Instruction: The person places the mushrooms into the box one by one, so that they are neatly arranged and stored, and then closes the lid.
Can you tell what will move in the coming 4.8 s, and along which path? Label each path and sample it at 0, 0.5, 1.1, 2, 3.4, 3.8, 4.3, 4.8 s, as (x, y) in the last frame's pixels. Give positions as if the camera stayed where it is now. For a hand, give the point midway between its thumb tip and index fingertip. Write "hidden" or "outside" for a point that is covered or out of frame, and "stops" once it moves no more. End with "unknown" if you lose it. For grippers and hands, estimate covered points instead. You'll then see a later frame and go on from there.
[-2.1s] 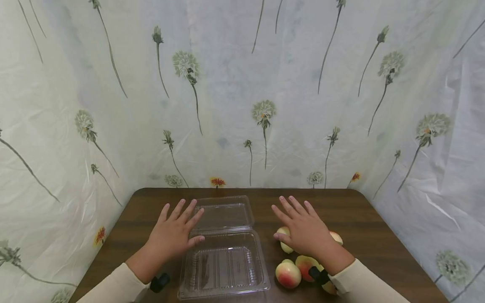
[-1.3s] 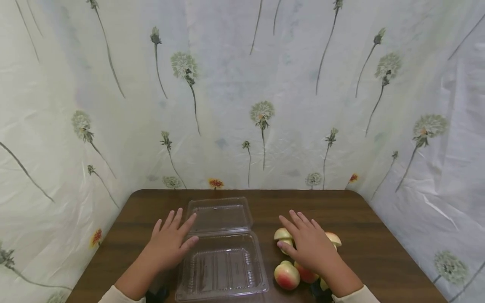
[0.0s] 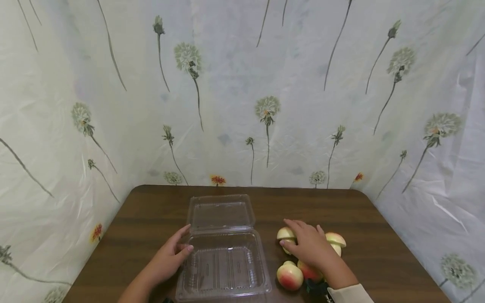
yellow toy mushroom with red-tinged cap: (286, 238) (286, 238) (287, 239) (286, 236) (277, 234) (271, 233) (266, 233) (258, 236)
right hand: (289, 227) (289, 233) (290, 237) (290, 233) (280, 230) (276, 229) (271, 229) (263, 232)

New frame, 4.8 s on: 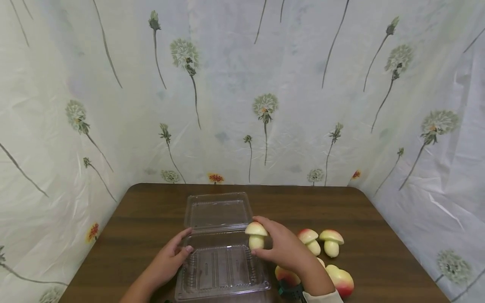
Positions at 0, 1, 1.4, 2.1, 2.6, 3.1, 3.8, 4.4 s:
yellow toy mushroom with red-tinged cap: (256, 235) (242, 240) (238, 241) (232, 240) (227, 238) (220, 239) (213, 242) (211, 242)
right hand: (261, 230) (248, 236) (244, 236) (237, 235) (233, 234) (226, 235) (219, 238) (219, 237)

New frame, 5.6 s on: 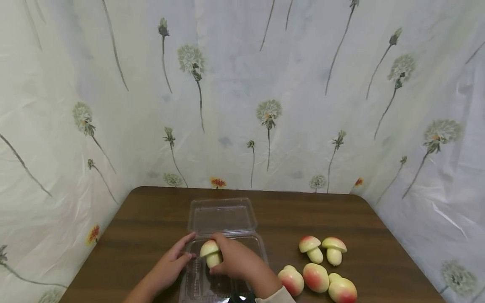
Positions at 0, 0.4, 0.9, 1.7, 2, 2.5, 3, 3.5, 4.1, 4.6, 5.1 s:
yellow toy mushroom with red-tinged cap: (211, 253) (204, 261) (207, 256) stops
right hand: (221, 252) (220, 259) (222, 260) (218, 261) (218, 261) (219, 260) (221, 255) (223, 251) (227, 251) (242, 242) (261, 235)

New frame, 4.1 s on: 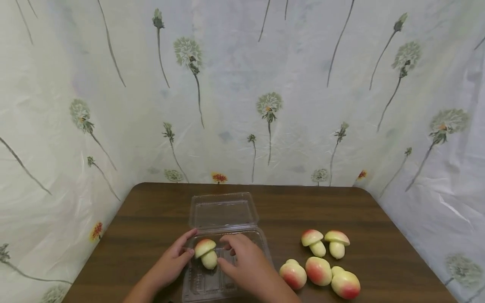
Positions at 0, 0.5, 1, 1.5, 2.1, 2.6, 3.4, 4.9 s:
right hand: (229, 247) (244, 237) (262, 230) (273, 229) (286, 227) (297, 228) (310, 229) (311, 234)

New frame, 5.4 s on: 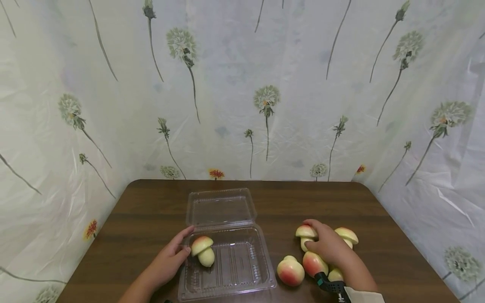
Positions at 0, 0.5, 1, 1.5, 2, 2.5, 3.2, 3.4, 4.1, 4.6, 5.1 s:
yellow toy mushroom with red-tinged cap: (306, 237) (306, 237) (304, 236) (302, 235) (295, 235) (290, 233) (283, 233) (281, 233) (265, 234) (258, 235) (255, 236)
right hand: (310, 230) (310, 230) (308, 227) (306, 225) (300, 225) (295, 224) (289, 225) (286, 225) (272, 227) (267, 228) (264, 229)

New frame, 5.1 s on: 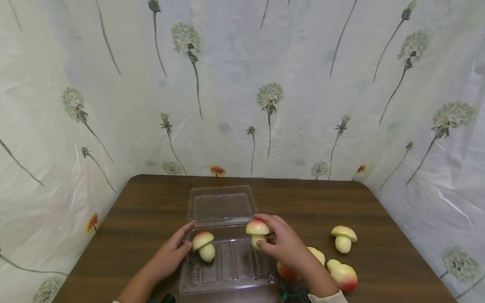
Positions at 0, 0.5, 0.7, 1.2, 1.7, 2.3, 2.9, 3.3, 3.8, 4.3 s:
yellow toy mushroom with red-tinged cap: (258, 232) (248, 236) (245, 237) (237, 238) (229, 239) (223, 245) stops
right hand: (265, 226) (255, 229) (251, 230) (244, 231) (237, 233) (230, 238) (232, 239) stops

